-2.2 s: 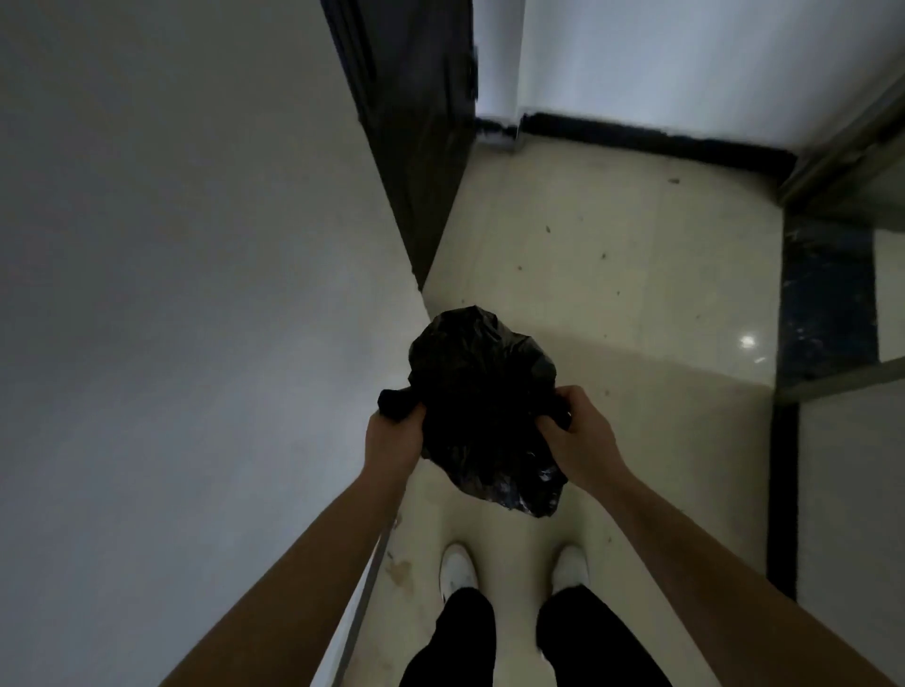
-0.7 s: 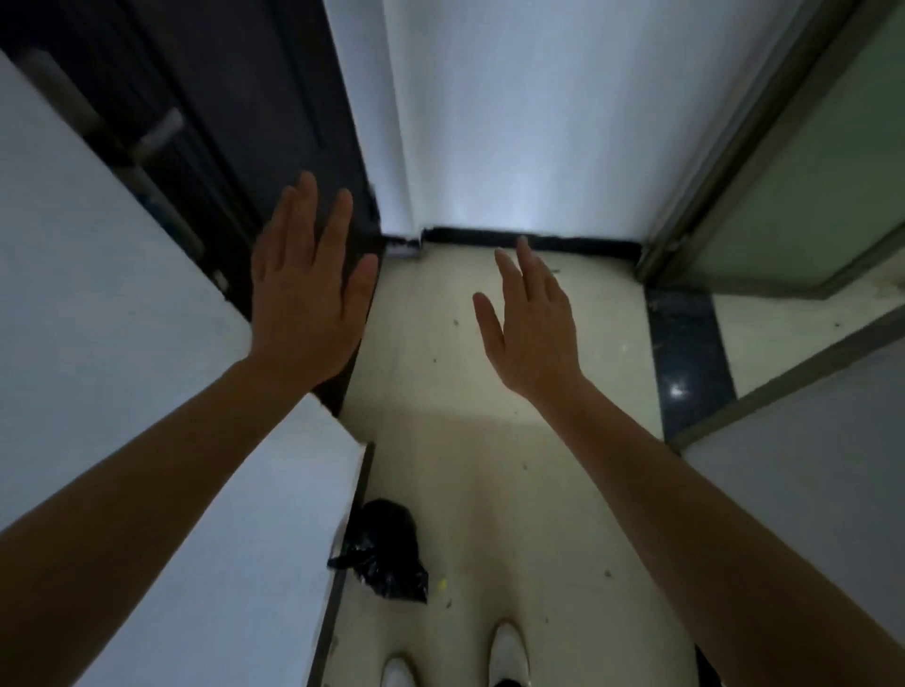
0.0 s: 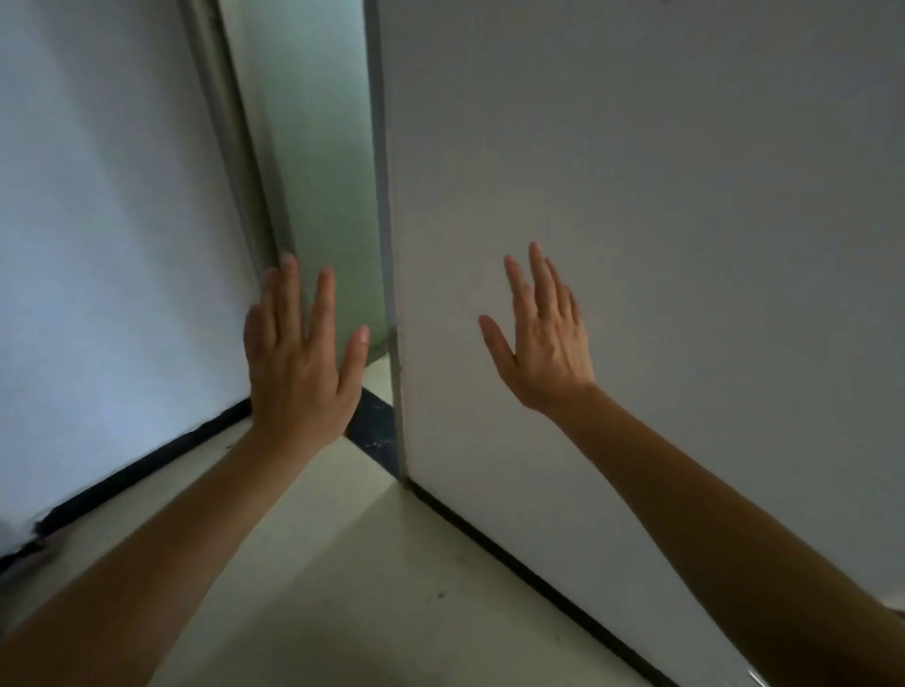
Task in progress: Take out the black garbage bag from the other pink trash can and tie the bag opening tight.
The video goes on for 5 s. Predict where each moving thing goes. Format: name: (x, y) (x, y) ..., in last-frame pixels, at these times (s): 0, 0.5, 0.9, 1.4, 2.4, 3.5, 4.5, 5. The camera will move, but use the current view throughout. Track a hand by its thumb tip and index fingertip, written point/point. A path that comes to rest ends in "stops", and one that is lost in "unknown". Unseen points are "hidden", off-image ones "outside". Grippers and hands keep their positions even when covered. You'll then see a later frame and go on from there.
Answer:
left hand: (358, 326)/(324, 271) outside outside outside outside outside outside outside
right hand: (487, 316)/(513, 261) outside outside outside outside outside outside outside

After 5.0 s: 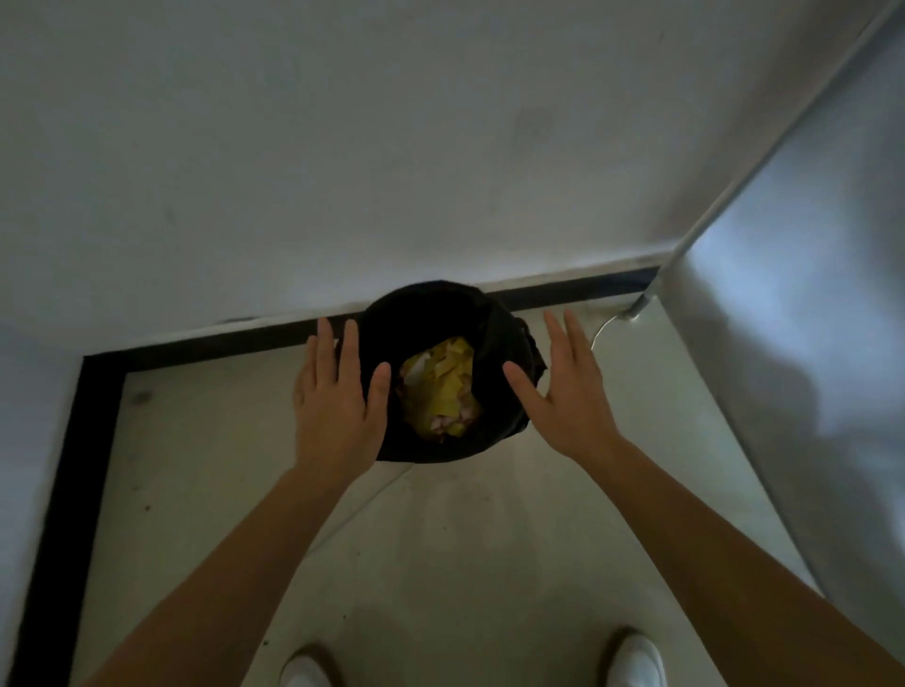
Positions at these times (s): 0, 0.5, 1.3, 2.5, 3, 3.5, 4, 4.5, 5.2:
black garbage bag with long handles: (441, 373) (433, 376) (440, 384) (442, 366) (357, 314) (136, 369) (296, 491) (299, 484) (295, 493)
left hand: (382, 366)/(349, 324) (318, 376)/(329, 394) (348, 309)/(345, 294) (419, 348)/(376, 315) (111, 119)/(152, 149) outside (245, 419)/(242, 413) (241, 413)/(216, 420) (281, 421)/(267, 446)
right hand: (509, 362)/(550, 314) (548, 346)/(542, 361) (508, 281)/(536, 281) (477, 361)/(502, 299) (416, 92)/(408, 105) (50, 147)/(132, 144) (277, 427)/(275, 437) (316, 421)/(323, 431) (283, 431)/(291, 422)

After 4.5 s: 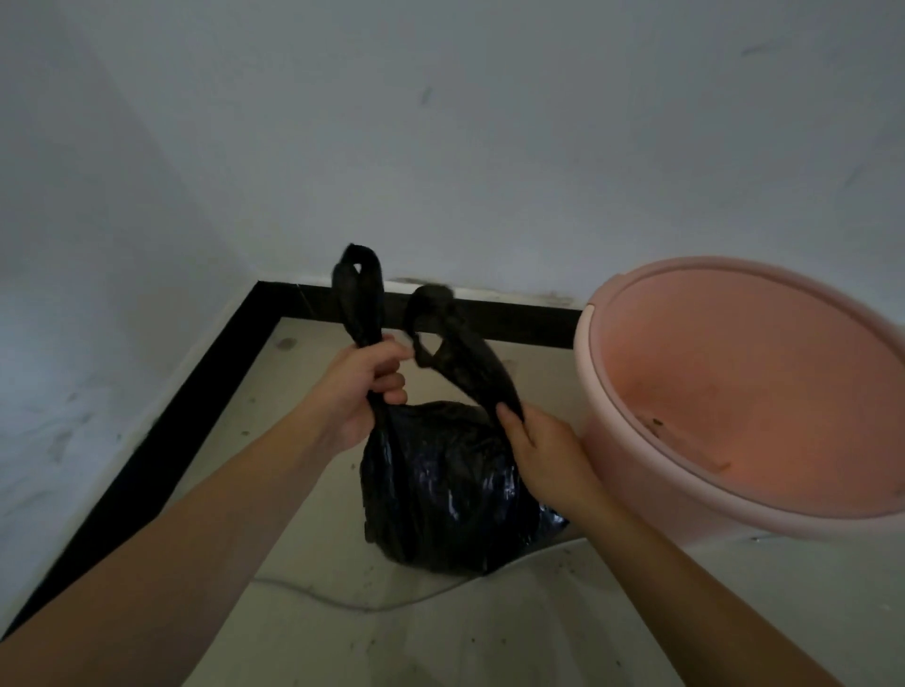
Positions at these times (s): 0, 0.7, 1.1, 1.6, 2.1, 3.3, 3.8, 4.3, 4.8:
black garbage bag with long handles: (452, 486) (455, 494) (450, 487) (439, 473) (442, 496) (443, 495) (441, 505) (441, 493) (427, 484)
left hand: (415, 356)/(387, 352) (472, 378)/(440, 407) (422, 360)/(452, 381) (411, 369)/(419, 358) (424, 398)/(431, 396) (400, 375)/(408, 375) (431, 376)/(415, 397) (413, 364)/(432, 365) (409, 389)/(410, 378)
right hand: (500, 405)/(498, 427) (478, 388)/(468, 394) (488, 343)/(479, 341) (484, 419)/(466, 424) (479, 390)/(479, 417) (458, 393)/(459, 377) (434, 411)/(443, 389) (474, 391)/(466, 396) (433, 412)/(432, 370)

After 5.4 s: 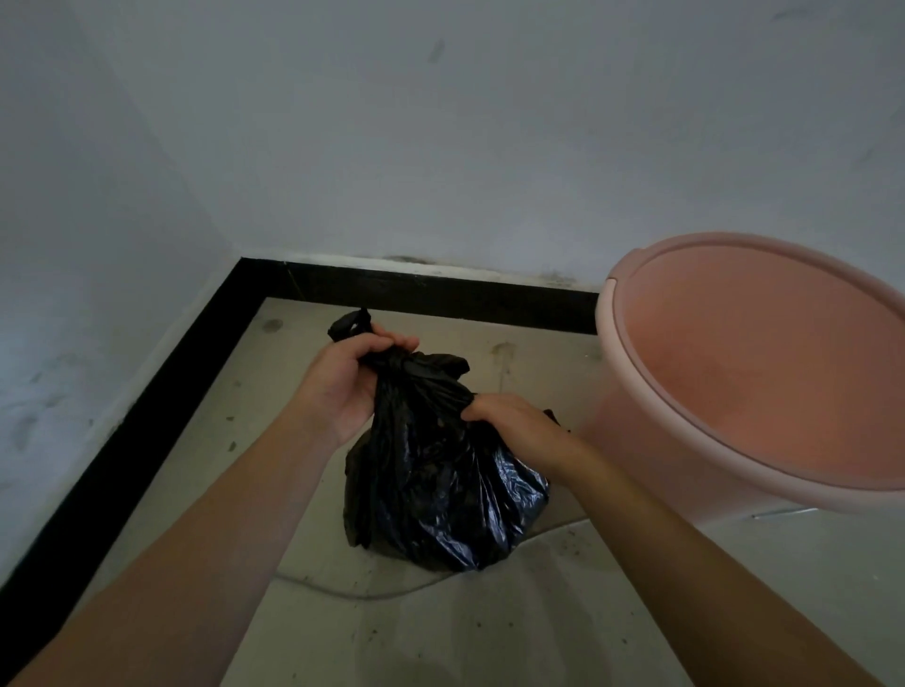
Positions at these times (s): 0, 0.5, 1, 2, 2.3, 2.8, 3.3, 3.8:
black garbage bag with long handles: (443, 475) (439, 465) (415, 468) (444, 409) (450, 417) (453, 412) (454, 431) (476, 428)
left hand: (391, 347)/(386, 336) (366, 332)/(361, 349) (271, 391)/(299, 398) (418, 365)/(411, 359) (438, 334)/(433, 347) (394, 369)/(377, 367) (411, 373)/(422, 367) (433, 341)/(444, 340)
right hand: (456, 407)/(452, 429) (506, 358)/(492, 360) (534, 378)/(525, 386) (473, 373)/(466, 376) (493, 367)/(473, 368) (516, 374)/(499, 390) (473, 395)/(501, 379) (533, 355)/(515, 350)

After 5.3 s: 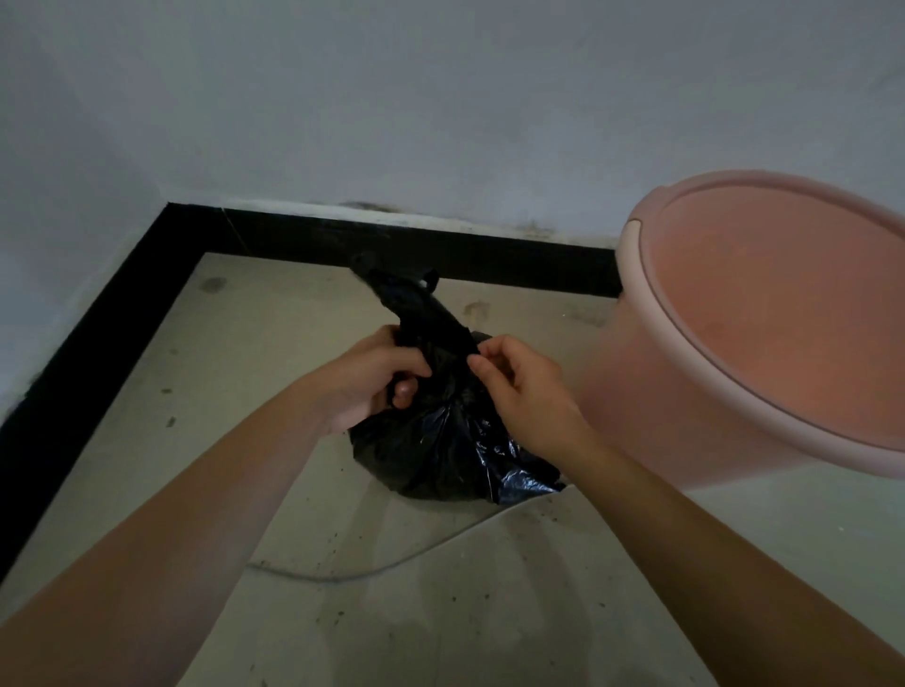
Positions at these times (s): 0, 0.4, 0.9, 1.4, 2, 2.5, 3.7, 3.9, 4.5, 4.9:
black garbage bag with long handles: (450, 422) (451, 436) (442, 423) (429, 406) (412, 401) (408, 426) (424, 442) (425, 440) (407, 436) (409, 433)
left hand: (436, 372)/(433, 350) (427, 329)/(448, 351) (415, 318)/(437, 348) (380, 307)/(397, 345) (400, 352)/(354, 357) (408, 384)/(354, 361) (389, 381)/(402, 366) (392, 368)/(404, 347) (398, 373)/(385, 344) (402, 362)/(394, 344)
right hand: (471, 357)/(468, 361) (465, 345)/(459, 352) (485, 230)/(470, 254) (513, 264)/(502, 289) (432, 365)/(444, 400) (445, 366)/(472, 423) (437, 401)/(447, 391) (438, 398)/(447, 388) (448, 378)/(454, 356) (442, 362)/(438, 351)

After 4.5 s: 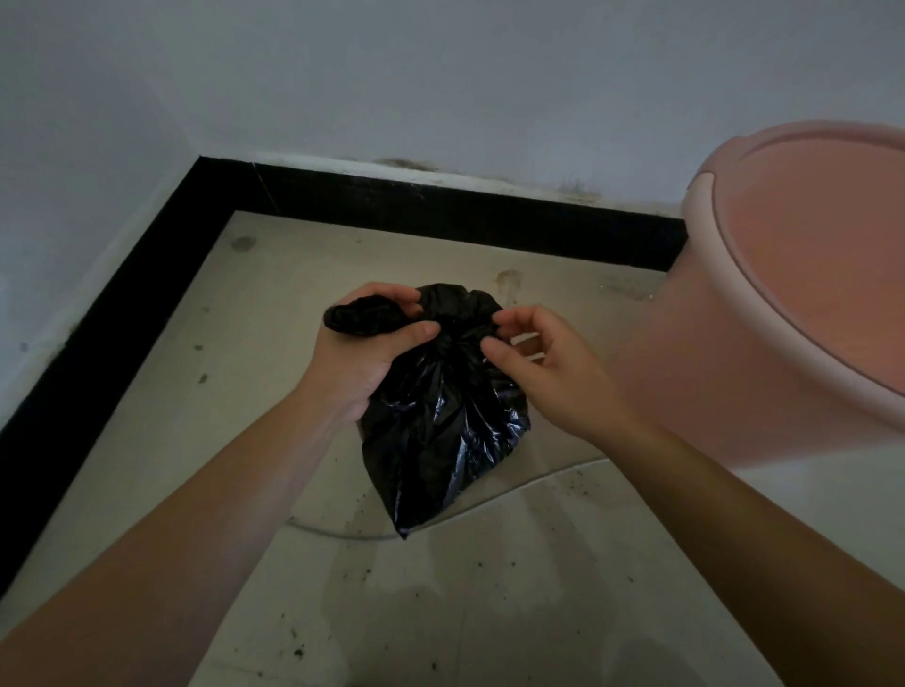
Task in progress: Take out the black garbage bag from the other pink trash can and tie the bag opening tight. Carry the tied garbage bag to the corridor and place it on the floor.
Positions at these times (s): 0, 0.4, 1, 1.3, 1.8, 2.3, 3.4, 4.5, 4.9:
left hand: (433, 334)/(421, 304) (440, 323)/(431, 303) (395, 324)/(376, 327) (397, 347)/(416, 343) (261, 268)/(325, 266) unknown
right hand: (485, 342)/(491, 319) (480, 324)/(475, 313) (528, 340)/(546, 333) (501, 369)/(519, 335) (588, 302)/(603, 229) unknown

